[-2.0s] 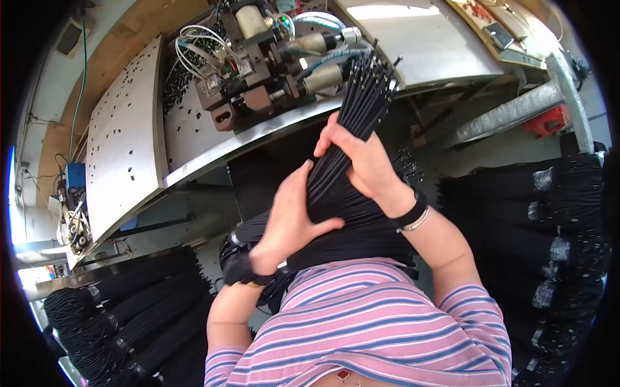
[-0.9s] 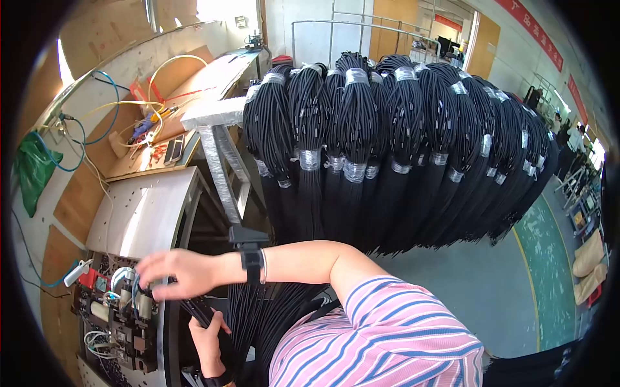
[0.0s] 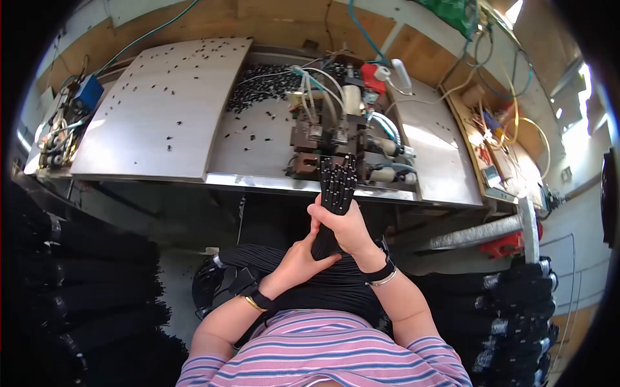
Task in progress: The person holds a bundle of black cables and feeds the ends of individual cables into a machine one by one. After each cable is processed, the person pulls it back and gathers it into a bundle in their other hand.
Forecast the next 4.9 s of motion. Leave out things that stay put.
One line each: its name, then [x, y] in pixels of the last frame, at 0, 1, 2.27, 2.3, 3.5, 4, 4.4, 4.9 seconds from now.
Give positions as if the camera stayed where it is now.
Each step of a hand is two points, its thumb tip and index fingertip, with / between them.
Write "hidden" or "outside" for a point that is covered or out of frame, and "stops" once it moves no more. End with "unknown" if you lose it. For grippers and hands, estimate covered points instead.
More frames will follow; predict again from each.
bundle of black cables: [335, 198] [246, 180] [240, 191] [240, 190] [236, 181] [239, 180] [237, 187] [231, 177]
bundle of black cables: hidden hidden [315, 195] [315, 194] [316, 191] [312, 184] [323, 198] [314, 181]
left hand: [336, 255]/[327, 239] [286, 218]/[289, 211] [278, 230]/[280, 219] [278, 229]/[280, 218] [277, 221]/[279, 214] [279, 222]/[280, 212] [276, 226]/[278, 221] [271, 216]/[273, 213]
right hand: [311, 210]/[313, 210] [297, 200]/[289, 201] [288, 207]/[283, 207] [287, 205]/[282, 207] [283, 196]/[277, 202] [280, 195]/[274, 199] [285, 207]/[279, 207] [282, 188]/[275, 195]

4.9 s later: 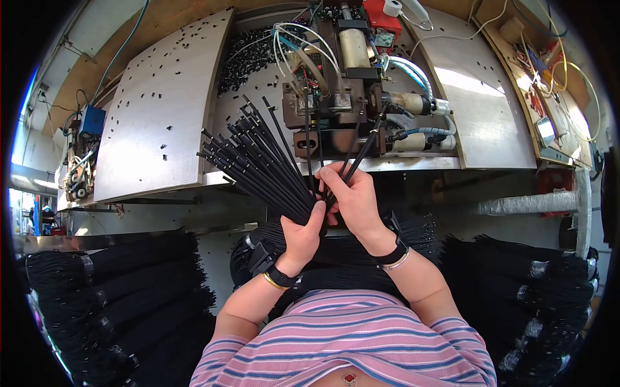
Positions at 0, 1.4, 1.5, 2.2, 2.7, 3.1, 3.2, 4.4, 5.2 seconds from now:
bundle of black cables: [271, 169] [283, 180] [283, 180] [279, 176] [282, 176] [288, 190] [287, 190] [282, 178] [282, 174]
bundle of black cables: [360, 158] [363, 169] [361, 171] [366, 166] [360, 163] [369, 174] [368, 174] [372, 169] [372, 166]
left hand: [321, 201]/[323, 198] [333, 218]/[332, 207] [333, 217]/[332, 204] [333, 217]/[329, 202] [332, 214]/[332, 201] [336, 225]/[333, 207] [337, 226]/[332, 208] [331, 213]/[331, 201] [332, 210]/[333, 200]
right hand: [326, 171]/[321, 179] [328, 185]/[322, 189] [326, 186]/[321, 186] [330, 181]/[324, 184] [324, 180]/[318, 184] [330, 192]/[328, 193] [331, 191]/[329, 192] [332, 184]/[328, 188] [326, 190]/[324, 191]

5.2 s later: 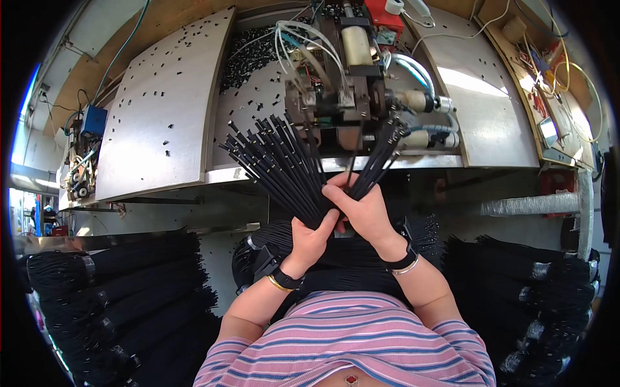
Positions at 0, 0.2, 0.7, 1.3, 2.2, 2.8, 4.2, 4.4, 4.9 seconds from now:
bundle of black cables: [285, 174] [283, 175] [284, 177] [285, 175] [278, 157] [279, 161] [290, 176] stops
bundle of black cables: [375, 166] [377, 171] [373, 165] [381, 173] [368, 146] [374, 156] [378, 180] [378, 181] [385, 179]
left hand: [335, 210]/[336, 201] [334, 213]/[334, 202] [334, 213]/[333, 202] [336, 212]/[336, 199] [330, 196]/[329, 184] [331, 197]/[330, 187] [338, 214]/[338, 201] stops
right hand: [329, 190]/[327, 191] [335, 187]/[332, 189] [332, 186]/[330, 191] [333, 191]/[331, 192] [330, 167]/[326, 170] [333, 171]/[328, 174] [336, 197]/[340, 193] [335, 196]/[340, 193] [343, 195]/[339, 195]

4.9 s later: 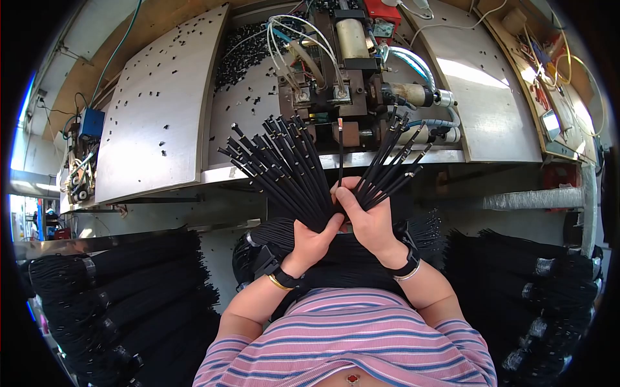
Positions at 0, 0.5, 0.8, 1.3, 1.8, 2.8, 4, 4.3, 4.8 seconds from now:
bundle of black cables: [289, 174] [292, 174] [296, 173] [290, 175] [278, 166] [280, 165] [261, 159] [255, 147] [257, 146]
bundle of black cables: [385, 174] [385, 174] [384, 170] [383, 168] [368, 149] [371, 150] [381, 150] [375, 137] [371, 137]
left hand: [340, 214]/[337, 197] [341, 213]/[338, 196] [343, 212]/[343, 200] [339, 209]/[338, 198] [331, 201]/[328, 190] [331, 200]/[332, 186] [319, 188]/[319, 185] [314, 177]/[314, 176] [310, 175]/[313, 173]
right hand: [342, 191]/[338, 191] [343, 190]/[337, 187] [339, 193]/[338, 191] [340, 183]/[338, 184] [328, 171]/[325, 175] [330, 172]/[326, 176] [329, 168]/[325, 171] [326, 157]/[322, 162] [325, 156]/[320, 159]

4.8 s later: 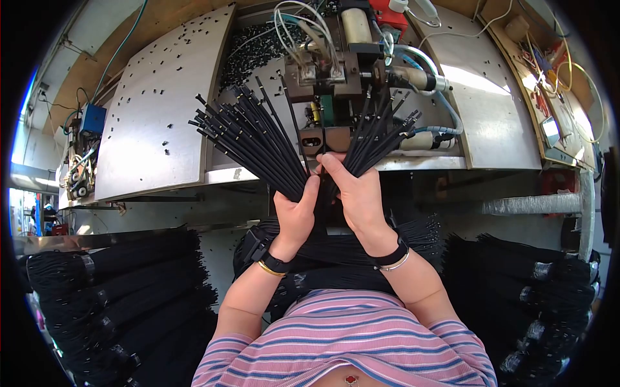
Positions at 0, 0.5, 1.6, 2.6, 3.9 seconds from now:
bundle of black cables: [260, 147] [285, 167] [291, 171] [293, 171] [280, 158]
bundle of black cables: [374, 141] [378, 161] [380, 167] [383, 167] [376, 148]
left hand: [312, 178]/[315, 175] [333, 204]/[332, 189] [335, 209]/[333, 193] [337, 209]/[336, 197] [328, 195]/[329, 187]
right hand: [327, 158]/[323, 162] [334, 180]/[331, 181] [340, 184]/[335, 182] [340, 184]/[336, 186] [335, 169]/[331, 173]

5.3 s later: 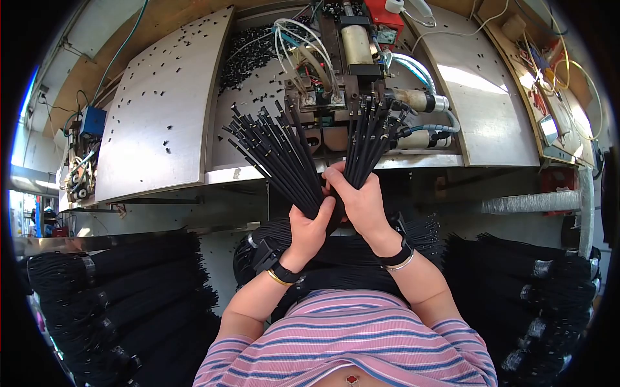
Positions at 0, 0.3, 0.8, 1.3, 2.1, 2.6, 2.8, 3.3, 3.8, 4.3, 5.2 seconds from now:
bundle of black cables: [283, 163] [284, 162] [282, 176] [283, 182] [282, 181] [262, 168] [257, 162] [264, 160] [263, 164] [273, 167] [282, 171]
bundle of black cables: [366, 148] [364, 149] [375, 160] [379, 167] [378, 167] [411, 185] [427, 190] [438, 181] [436, 180] [434, 182] [430, 184]
left hand: [329, 199]/[329, 190] [332, 201]/[331, 188] [331, 210]/[328, 194] [335, 219]/[328, 204] [333, 216]/[328, 203] [322, 197]/[325, 200] [314, 186]/[323, 181] [322, 179]/[327, 179] [322, 181]/[327, 187] [335, 188]/[340, 191] [350, 191]/[350, 196]
right hand: [330, 172]/[327, 177] [331, 177]/[327, 180] [336, 186]/[331, 184] [337, 198]/[332, 194] [338, 193]/[334, 189] [357, 214]/[358, 221] [374, 227]/[378, 233] [389, 224]/[395, 228] [388, 219]/[394, 224] unknown

